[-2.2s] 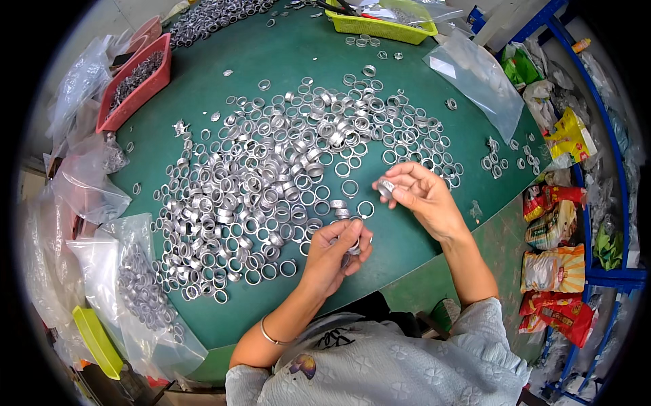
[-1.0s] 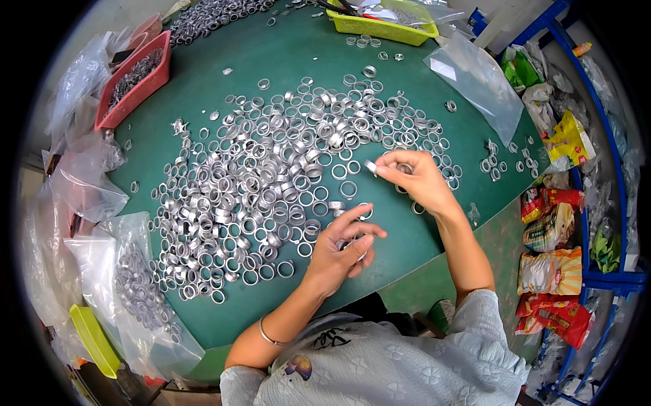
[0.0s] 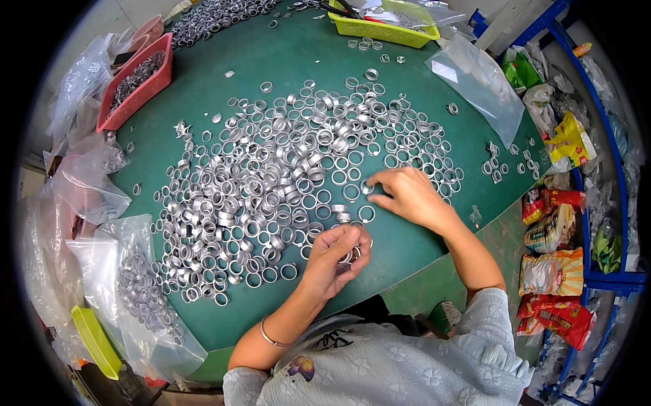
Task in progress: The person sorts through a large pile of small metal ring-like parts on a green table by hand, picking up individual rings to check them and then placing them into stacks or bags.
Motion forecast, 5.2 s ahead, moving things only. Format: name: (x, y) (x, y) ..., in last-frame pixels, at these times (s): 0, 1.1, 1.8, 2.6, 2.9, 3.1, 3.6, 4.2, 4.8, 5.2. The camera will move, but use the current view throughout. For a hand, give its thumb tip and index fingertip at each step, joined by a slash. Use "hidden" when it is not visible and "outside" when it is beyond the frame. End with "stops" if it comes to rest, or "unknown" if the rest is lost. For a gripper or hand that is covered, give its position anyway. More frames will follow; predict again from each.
handful of silver metal rings: (348, 253) (354, 261) (356, 251) (358, 263) (361, 262) (359, 263) (358, 257) (315, 241) (350, 249) (358, 254)
silver metal ring: hidden hidden hidden (452, 149) (455, 166) (446, 178) (381, 238) hidden hidden hidden
silver metal ring: hidden hidden hidden hidden hidden hidden hidden (429, 169) (372, 222) hidden
left hand: (353, 233)/(369, 233) (370, 247)/(384, 247) (357, 230)/(364, 212) (363, 242)/(373, 249) (365, 245)/(379, 242) (362, 243)/(381, 238) (375, 249)/(382, 234) (309, 209)/(333, 195) (346, 218)/(363, 210) (353, 231)/(367, 232)
right hand: (379, 188)/(377, 179) (421, 171)/(407, 151) (378, 233)/(372, 226) (455, 155)/(451, 147) (466, 168)/(450, 157) (456, 182)/(438, 167) (392, 246)/(390, 220) (438, 172)/(435, 163) (385, 236)/(383, 223) (415, 138)/(412, 131)

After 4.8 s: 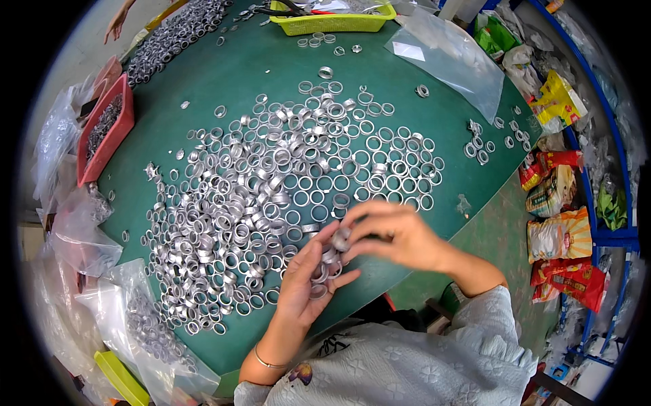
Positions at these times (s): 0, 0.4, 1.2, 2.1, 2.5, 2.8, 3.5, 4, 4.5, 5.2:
handful of silver metal rings: (325, 269) (332, 275) (336, 278) (339, 270) (337, 278) (333, 280) (335, 283) (338, 280) (338, 286) (338, 286)
silver metal ring: hidden hidden (414, 137) (359, 240) (341, 272) (338, 277) hidden hidden hidden hidden
left hand: (314, 239)/(334, 224) (322, 253)/(338, 250) (329, 263)/(340, 261) (335, 252)/(352, 233) (324, 266)/(344, 256) (327, 269)/(334, 265) (346, 280)/(345, 276) (352, 287)/(351, 279) (349, 293)/(349, 287) (353, 293)/(353, 289)
right hand: (357, 252)/(353, 239) (380, 133)/(376, 126) (399, 117)/(386, 118) (367, 235)/(352, 226) (389, 114)/(383, 109) (360, 119)/(354, 112) (384, 118)/(383, 113) (337, 112)/(335, 105) (341, 104)/(329, 95) (357, 105)/(352, 112)

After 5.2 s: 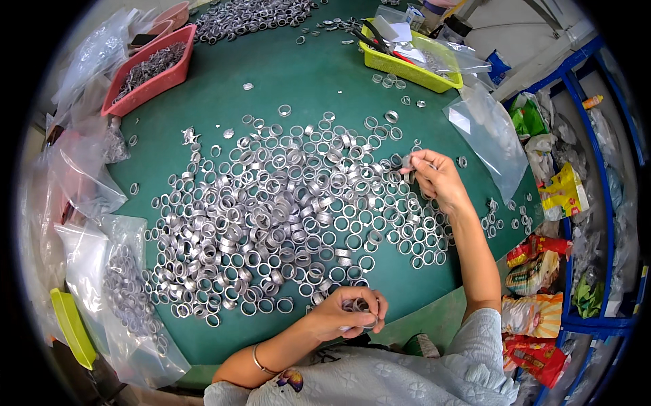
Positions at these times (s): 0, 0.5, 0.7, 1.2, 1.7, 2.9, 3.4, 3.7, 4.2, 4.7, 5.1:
handful of silver metal rings: (358, 311) (358, 312) (358, 310) (358, 310) (358, 310) (347, 292) (348, 294) (350, 295) (349, 298) (347, 289) (337, 282)
silver metal ring: hidden hidden hidden hidden hidden hidden (351, 134) (351, 134) (341, 128) (355, 182) hidden
left hand: (371, 319)/(370, 316) (370, 319)/(373, 315) (371, 319)/(374, 315) (374, 318)/(375, 316) (375, 319)/(375, 316) (350, 278)/(362, 257) (353, 287)/(361, 277) (356, 292)/(366, 279) (358, 291)/(370, 280) (351, 278)/(361, 256) (330, 266)/(345, 249)
right hand: (414, 158)/(406, 162) (368, 185)/(335, 175) (393, 223)/(361, 219) (351, 148)/(354, 140) (364, 152)/(359, 139) (366, 274)/(357, 252) (390, 162)/(389, 156) (376, 141)/(367, 130) (344, 133)/(345, 126) (363, 190)/(358, 181) (349, 242)/(339, 232)

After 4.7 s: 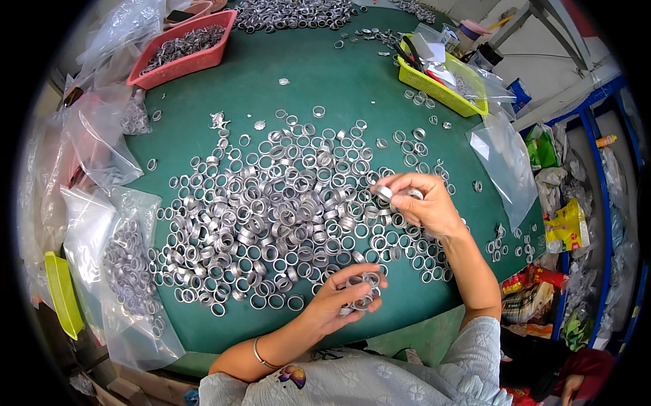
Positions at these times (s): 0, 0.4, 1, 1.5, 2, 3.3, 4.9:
handful of silver metal rings: (360, 293) (353, 286) (350, 286) (323, 310) (162, 352) (213, 380) hidden
left hand: (367, 284)/(377, 264) (349, 270)/(363, 255) (353, 279)/(360, 262) (332, 304)/(337, 286) (152, 343)/(147, 333) (203, 378)/(201, 372) unknown
right hand: (391, 201)/(387, 192) (371, 249)/(363, 238) (400, 147)/(400, 132) (408, 191)/(405, 198) (363, 271)/(353, 287) (225, 385)/(208, 379) (254, 371)/(245, 359)

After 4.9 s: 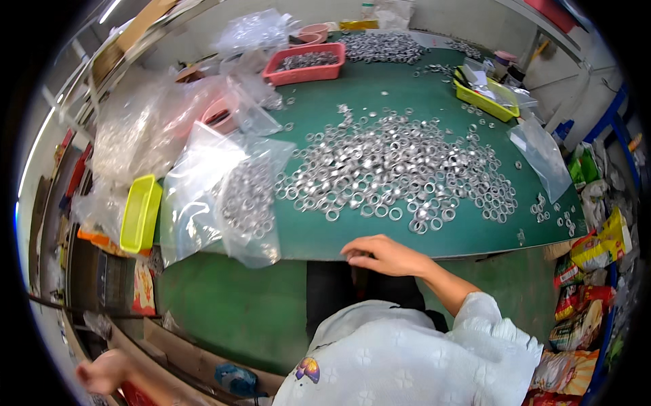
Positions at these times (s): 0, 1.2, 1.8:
left hand: (79, 369)/(76, 364) (403, 187)/(401, 171) (334, 192)/(321, 173)
right hand: (353, 261)/(347, 253) (450, 180)/(441, 172) (378, 134)/(383, 132)

